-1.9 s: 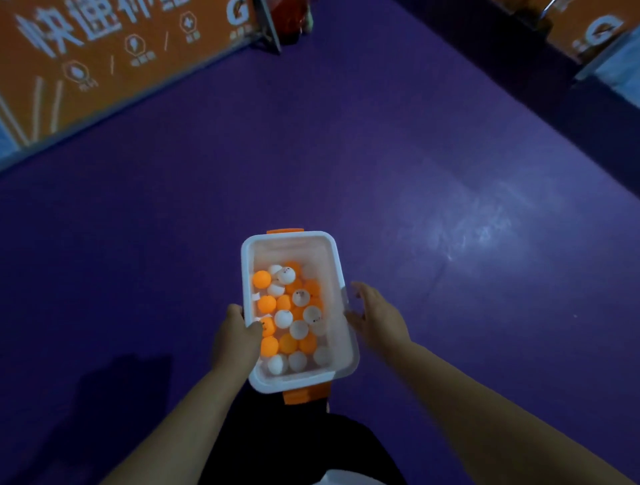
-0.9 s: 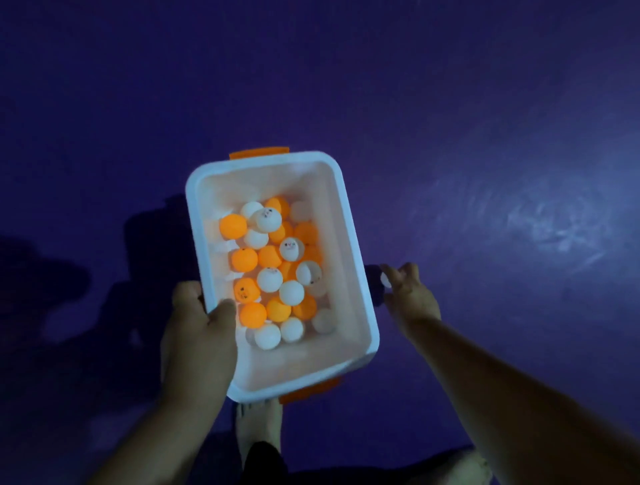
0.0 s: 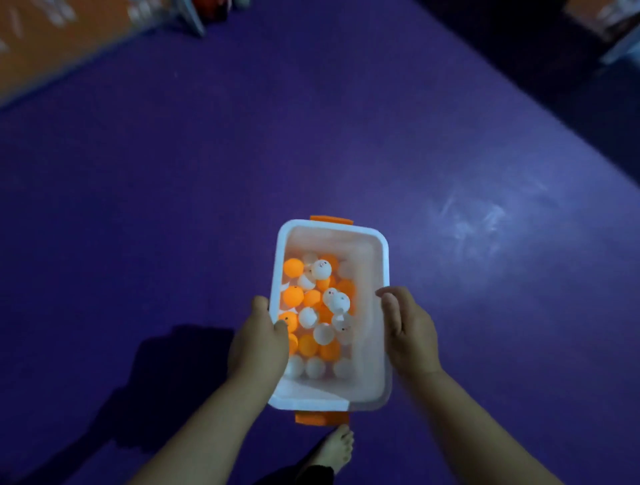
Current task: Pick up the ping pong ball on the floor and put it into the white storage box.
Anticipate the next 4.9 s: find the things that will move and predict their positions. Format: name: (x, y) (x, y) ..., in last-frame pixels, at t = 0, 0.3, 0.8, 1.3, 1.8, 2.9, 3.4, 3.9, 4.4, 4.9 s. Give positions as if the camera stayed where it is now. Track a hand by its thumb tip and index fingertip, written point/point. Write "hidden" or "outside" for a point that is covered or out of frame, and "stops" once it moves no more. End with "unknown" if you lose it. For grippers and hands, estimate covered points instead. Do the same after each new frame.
white storage box with orange latches: (330, 318) (546, 309) outside outside outside outside outside outside outside outside
left hand: (278, 317)/(271, 311) (466, 282)/(459, 275) outside outside outside outside outside outside outside outside
right hand: (386, 296)/(377, 296) outside outside outside outside outside outside outside outside unknown

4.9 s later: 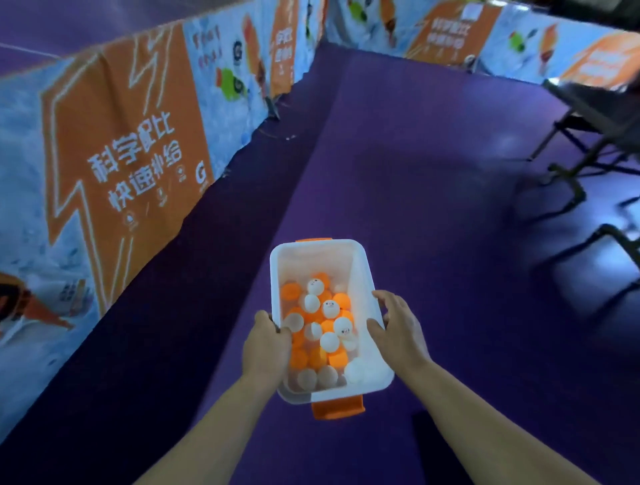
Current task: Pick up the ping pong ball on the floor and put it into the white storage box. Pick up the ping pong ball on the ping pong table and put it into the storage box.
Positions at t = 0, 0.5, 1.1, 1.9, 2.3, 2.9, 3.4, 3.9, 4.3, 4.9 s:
white storage box with orange latches: (328, 322) (469, 351) outside outside outside outside outside outside outside outside
left hand: (284, 324)/(276, 328) (438, 327)/(429, 327) (631, 366)/(619, 362) outside outside outside outside outside outside outside
right hand: (370, 315)/(374, 291) (530, 370)/(542, 347) outside outside outside outside outside outside outside outside

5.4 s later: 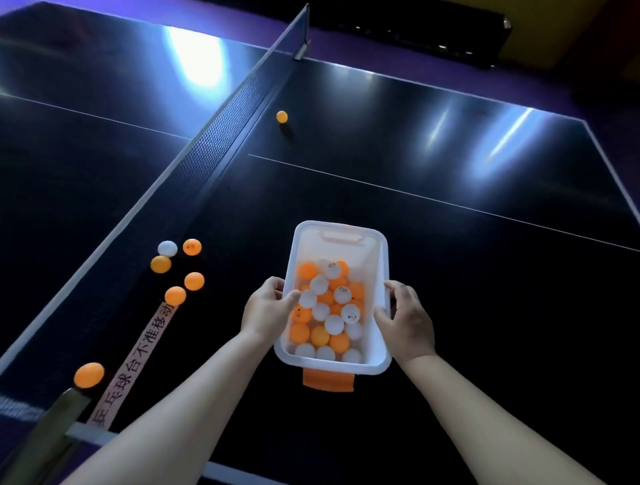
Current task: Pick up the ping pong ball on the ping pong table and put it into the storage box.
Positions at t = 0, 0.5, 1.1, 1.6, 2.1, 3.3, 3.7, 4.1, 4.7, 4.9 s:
white storage box with orange latches: (334, 299) (351, 297) stops
orange ping pong ball: (194, 281) (194, 281) (189, 280) (221, 316) (311, 289) hidden hidden hidden hidden hidden
orange ping pong ball: (175, 296) (175, 296) (175, 296) (174, 294) (258, 265) hidden hidden hidden hidden hidden
yellow-orange ping pong ball: (161, 264) (161, 264) (161, 264) (161, 264) (161, 264) (161, 264) (158, 258) (159, 282) (205, 265) (259, 249)
orange ping pong ball with black logo: (192, 247) (192, 247) (192, 247) (192, 247) (192, 247) (192, 247) (188, 246) (207, 238) (247, 222) (316, 246)
white ping pong ball: (168, 249) (168, 249) (168, 249) (168, 249) (168, 249) (168, 249) (168, 249) (158, 249) (239, 209) (310, 231)
left hand: (297, 287)/(293, 292) (133, 335)/(141, 326) (122, 369)/(115, 360) (166, 303)/(171, 275) (257, 261)/(256, 253) (170, 255)/(169, 242) (168, 278)/(155, 249) (154, 295)/(163, 269) (206, 267)/(206, 242) (261, 250)/(262, 224)
right hand: (379, 306)/(386, 282) (252, 278)/(255, 250) (179, 291)/(168, 266) (202, 316)/(200, 292) (274, 280)/(305, 267) (208, 225)/(201, 216) (174, 249)/(179, 233) (149, 247)/(160, 232) (225, 217)/(235, 201) (295, 237)/(308, 223)

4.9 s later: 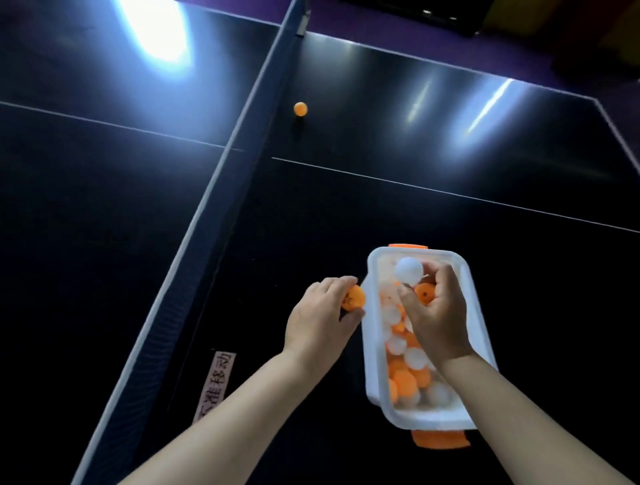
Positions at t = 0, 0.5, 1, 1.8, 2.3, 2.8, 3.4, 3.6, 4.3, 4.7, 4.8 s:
white storage box with orange latches: (428, 340) (419, 340) (422, 293) (426, 290) (426, 290) (426, 290) (426, 290) (417, 289) (353, 323) (334, 437) (352, 465)
yellow-orange ping pong ball: (353, 298) (434, 309) (434, 309) hidden hidden hidden hidden hidden hidden hidden hidden
orange ping pong ball with black logo: (425, 293) (433, 337) (433, 337) hidden hidden hidden hidden hidden hidden hidden hidden
orange ping pong ball: (301, 109) (301, 109) (301, 109) (301, 109) (307, 118) (395, 155) (431, 284) hidden hidden hidden hidden
left hand: (361, 303)/(354, 269) (392, 313)/(388, 279) (400, 253)/(391, 221) (322, 121)/(320, 104) (306, 119)/(308, 114) (403, 161)/(397, 145) (417, 278)/(387, 235) (400, 297)/(399, 290) (310, 416)/(311, 401) outside outside
right hand: (400, 284)/(414, 267) (484, 332)/(473, 301) (486, 281)/(474, 264) (362, 153)/(360, 151) (367, 163)/(366, 164) (417, 167)/(414, 165) (484, 292)/(479, 278) (484, 302)/(477, 282) (428, 376)/(413, 353) outside outside

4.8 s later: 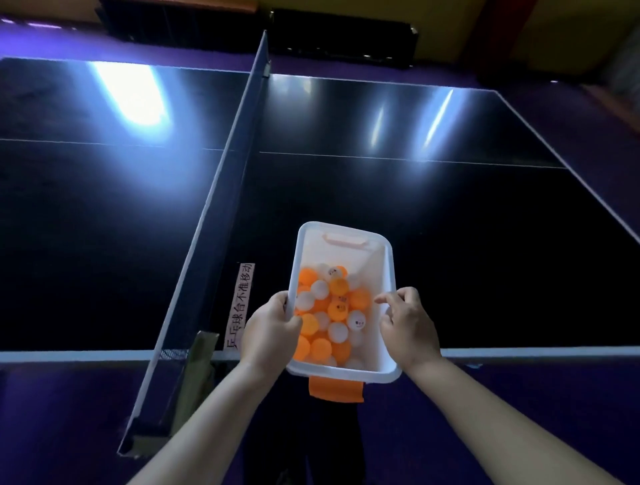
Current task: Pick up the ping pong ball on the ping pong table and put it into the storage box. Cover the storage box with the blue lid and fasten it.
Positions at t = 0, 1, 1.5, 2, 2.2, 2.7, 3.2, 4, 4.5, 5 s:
white storage box with orange latches: (342, 304) outside outside (609, 382) (622, 439) outside (477, 459) (457, 423) (463, 425) (463, 425)
left hand: (295, 313)/(303, 303) outside outside outside outside outside outside (453, 432)/(439, 422) unknown
right hand: (388, 312)/(378, 298) outside outside outside outside outside (500, 457)/(487, 445) (476, 405)/(468, 395) (501, 352)/(501, 346) (491, 361)/(491, 358)

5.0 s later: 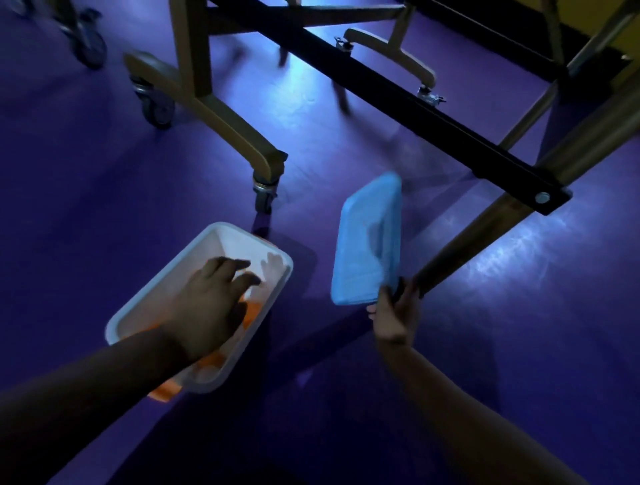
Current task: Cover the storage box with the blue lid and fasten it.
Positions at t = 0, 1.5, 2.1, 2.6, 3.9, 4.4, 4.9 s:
white storage box with orange latches: (200, 305) (189, 356) (158, 354) (155, 357) hidden (291, 282) (294, 269)
blue lid with orange handle: (368, 240) (206, 290) (173, 293) (177, 296) (241, 270) (322, 231) (332, 230)
left hand: (244, 308)/(252, 289) (107, 343)/(94, 341) (38, 327)/(28, 305) (53, 328)/(6, 300) (151, 278)/(134, 290) (282, 272)/(265, 272) (251, 271)/(253, 251)
right hand: (387, 284)/(392, 282) (263, 274)/(271, 256) (234, 293)/(238, 273) (230, 279)/(237, 283) (272, 288)/(283, 290) (320, 266)/(322, 267) (328, 253)/(331, 262)

